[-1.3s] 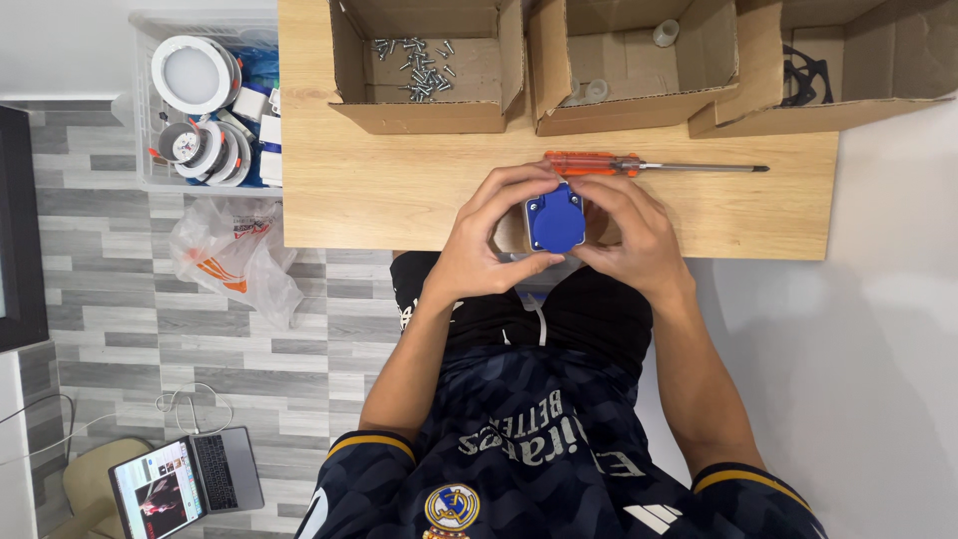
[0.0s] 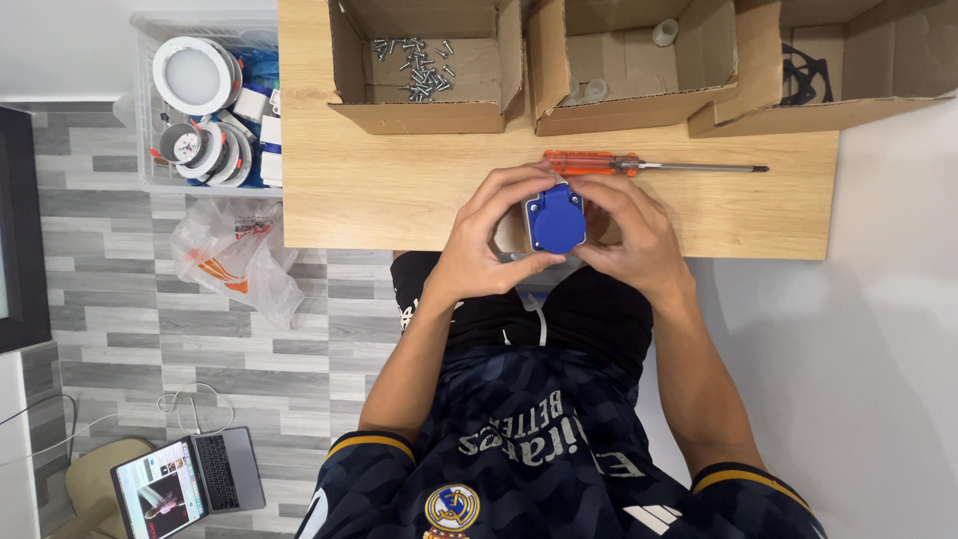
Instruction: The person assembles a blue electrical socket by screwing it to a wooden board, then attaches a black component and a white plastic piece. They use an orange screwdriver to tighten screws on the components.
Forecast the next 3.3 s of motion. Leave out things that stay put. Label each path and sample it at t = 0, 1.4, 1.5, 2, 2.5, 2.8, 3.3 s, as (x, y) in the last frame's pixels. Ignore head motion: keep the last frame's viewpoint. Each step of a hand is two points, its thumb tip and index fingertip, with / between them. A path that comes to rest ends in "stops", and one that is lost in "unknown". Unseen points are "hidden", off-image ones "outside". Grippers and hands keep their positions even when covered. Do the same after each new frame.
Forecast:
left hand: (566, 257)/(554, 181) (568, 256)/(556, 181) (567, 257)/(555, 182) (579, 263)/(556, 186) (567, 206)/(559, 168) (588, 255)/(570, 172) (574, 245)/(550, 163)
right hand: (554, 232)/(574, 185) (554, 232)/(574, 184) (555, 231)/(574, 184) (557, 225)/(574, 185) (557, 228)/(578, 191) (563, 231)/(606, 174) (571, 219)/(591, 198)

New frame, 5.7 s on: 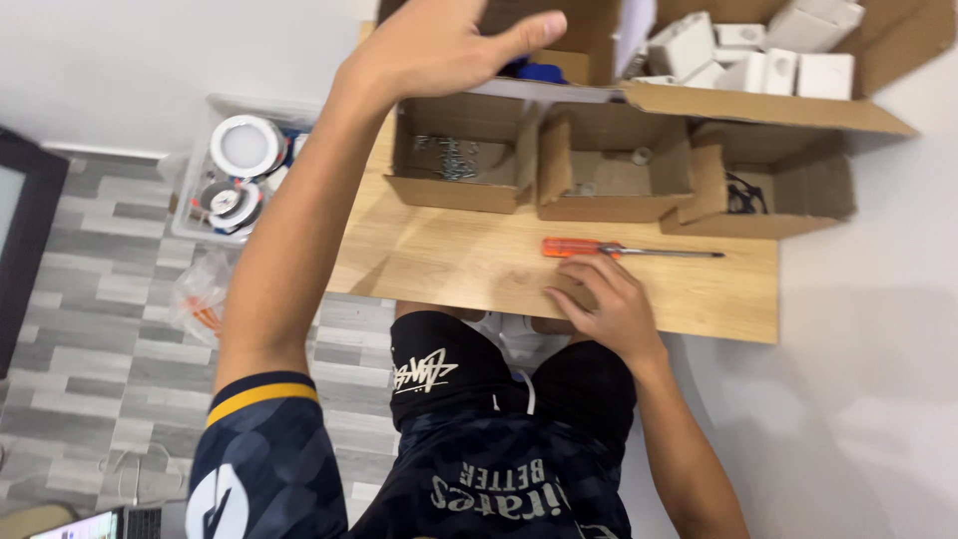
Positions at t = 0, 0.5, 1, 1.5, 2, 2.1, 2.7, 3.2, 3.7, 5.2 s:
blue socket cover with black terminal block: hidden hidden (533, 58) (528, 50) outside (567, 26) (533, 268) (530, 273) (539, 257) (547, 276)
black rubber gasket: hidden hidden hidden hidden hidden hidden hidden hidden (771, 188) (560, 309)
left hand: (571, 40)/outside (588, 70)/(559, 37) (514, 76)/(531, 60) (515, 69)/(531, 24) (561, 38)/outside (565, 79)/outside (557, 288)/(520, 244) (559, 290)/(541, 254) (547, 279)/(536, 240) (545, 321)/(550, 317)
right hand: (548, 288)/(563, 274) (554, 285)/(569, 272) (556, 283)/(570, 271) (557, 283)/(568, 274) (559, 284)/(570, 277) (559, 285)/(570, 277) (767, 180)/(779, 166) (743, 191)/(768, 169) (795, 187)/(779, 177) (570, 316)/(576, 317)

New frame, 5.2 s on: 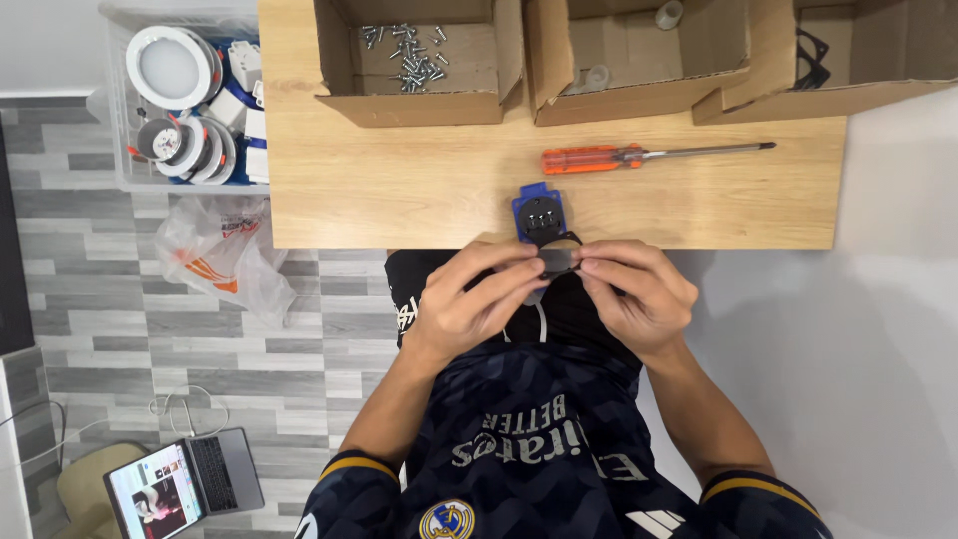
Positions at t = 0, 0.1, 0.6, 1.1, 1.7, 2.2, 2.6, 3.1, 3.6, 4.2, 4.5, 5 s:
blue socket cover with black terminal block: (539, 214) (539, 214) (540, 210) (540, 209) (539, 210) (542, 215) (543, 217) (544, 221) (544, 226) (549, 225) (553, 228) (557, 235)
black rubber gasket: (560, 253) (559, 247) (543, 211) (542, 209) (541, 210) (544, 215) (544, 218) (544, 221) (544, 227) (549, 226) (552, 230) (555, 239)
left hand: (542, 271)/(547, 269) (538, 263)/(545, 266) (529, 231)/(535, 226) (528, 232)/(531, 226) (536, 237)/(530, 221) (526, 236)/(529, 231) (524, 241)/(528, 239) (522, 244)/(528, 245) (530, 254)/(524, 251) (545, 251)/(541, 208) (549, 256)/(549, 202) (542, 222)/(548, 204)
right hand: (574, 257)/(580, 259) (569, 254)/(575, 259) (565, 215)/(563, 217) (564, 215)/(562, 217) (559, 218)/(559, 218) (558, 219)/(560, 219) (559, 229)/(559, 231) (562, 242)/(562, 242) (564, 248)/(562, 244) (578, 210)/(573, 197) (573, 210)/(568, 205) (576, 220)/(575, 210)

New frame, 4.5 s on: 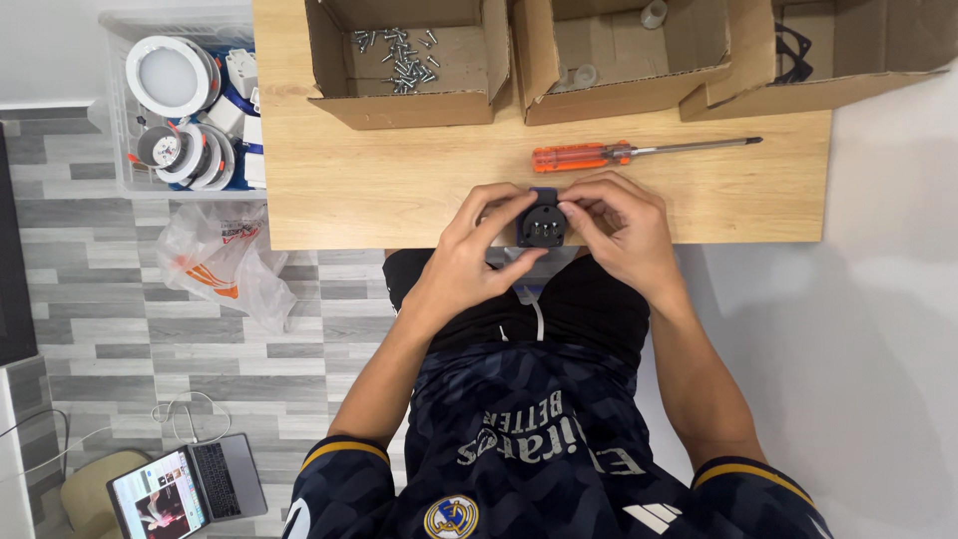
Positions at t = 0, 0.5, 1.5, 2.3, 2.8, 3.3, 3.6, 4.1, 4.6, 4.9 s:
blue socket cover with black terminal block: (542, 220) (545, 226) (501, 195) (481, 187) (490, 178) (490, 180) (490, 177) (474, 190) (543, 204) (558, 201)
black rubber gasket: (542, 223) (544, 231) (503, 197) (484, 188) (496, 176) (495, 178) (495, 177) (481, 190) hidden hidden
white socket housing: hidden hidden hidden hidden hidden hidden (622, 168) (562, 214) stops
left hand: (539, 248)/(537, 195) (531, 215)/(537, 197) (531, 227)/(497, 162) (514, 218)/(477, 148) (503, 213)/(481, 144) (506, 213)/(479, 145) (508, 212)/(478, 144) (502, 220)/(459, 139) (555, 241)/(537, 174) (566, 238)/(561, 178)
right hand: (563, 204)/(557, 198) (565, 213)/(564, 203) outside outside outside unknown

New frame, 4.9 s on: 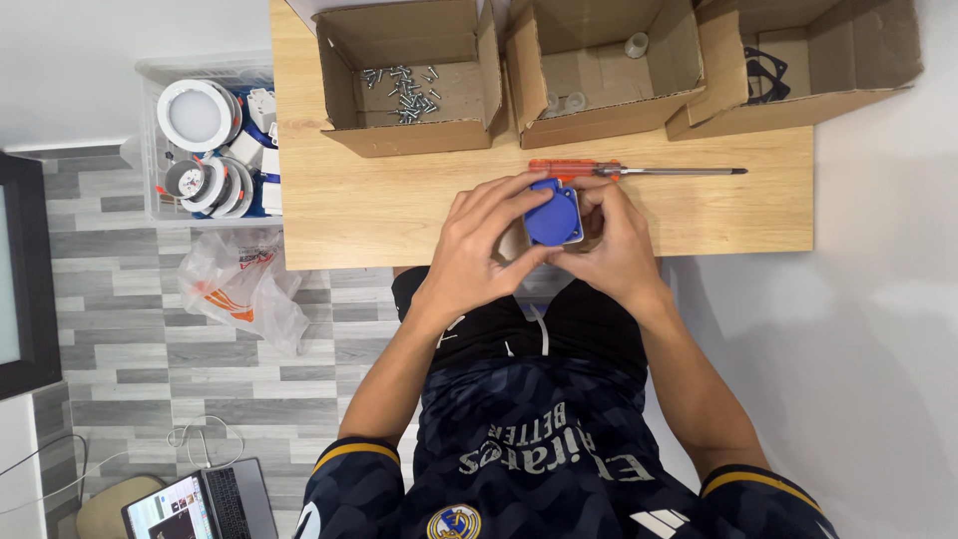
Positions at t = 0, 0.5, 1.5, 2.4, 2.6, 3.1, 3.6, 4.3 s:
blue socket cover with black terminal block: (552, 214) (552, 217) (554, 220) (547, 218) (532, 221) (524, 224) (514, 227) (517, 230)
white socket housing: (560, 222) (554, 224) (555, 224) (547, 225) (531, 227) (522, 231) stops
small white plastic cap: hidden hidden hidden hidden (576, 41) (603, 180) (568, 227) (563, 230)
left hand: (560, 247)/(552, 192) (564, 251)/(559, 192) (549, 232)/(564, 200) (551, 255)/(558, 223) (529, 255)/(538, 212) (548, 251)/(526, 195) (542, 259)/(513, 197) (541, 263)/(515, 199)
right hand: (535, 244)/(584, 218) (536, 241)/(582, 219) (591, 182)/(607, 153) (571, 69)/(565, 78) (585, 61)/(582, 41) (592, 202)/(603, 180) (566, 241)/(562, 220) (564, 236)/(561, 224)

